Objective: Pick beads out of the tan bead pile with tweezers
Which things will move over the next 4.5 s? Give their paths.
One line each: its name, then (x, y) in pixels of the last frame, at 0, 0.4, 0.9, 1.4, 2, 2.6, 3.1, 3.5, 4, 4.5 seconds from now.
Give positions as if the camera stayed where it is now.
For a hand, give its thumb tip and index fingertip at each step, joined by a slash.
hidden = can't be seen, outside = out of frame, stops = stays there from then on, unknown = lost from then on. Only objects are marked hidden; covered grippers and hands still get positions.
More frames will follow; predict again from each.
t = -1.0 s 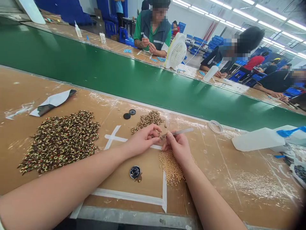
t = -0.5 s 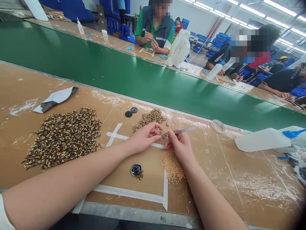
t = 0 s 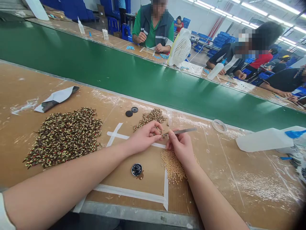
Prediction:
metal tweezers: (181, 132) (182, 133) (184, 130) (190, 126) (183, 128) (185, 134) (185, 135) (183, 134) stops
small brown beaded piece: hidden hidden hidden hidden (158, 132) (167, 136) (165, 135) (163, 132) stops
left hand: (161, 136)/(161, 131) (162, 136)/(160, 131) (159, 135)/(159, 130) (151, 138)/(156, 135) (157, 137)/(158, 135) (166, 134)/(166, 143) (165, 134)/(161, 142) (163, 131)/(163, 137) (163, 132)/(164, 139) (164, 132)/(165, 141)
right hand: (169, 130)/(169, 137) (169, 131)/(169, 138) (174, 127)/(173, 132) (183, 126)/(180, 127) (178, 131)/(175, 130) (175, 133)/(172, 131) (172, 135)/(171, 132) (173, 133)/(172, 131) (174, 132)/(173, 134) (173, 133)/(172, 135)

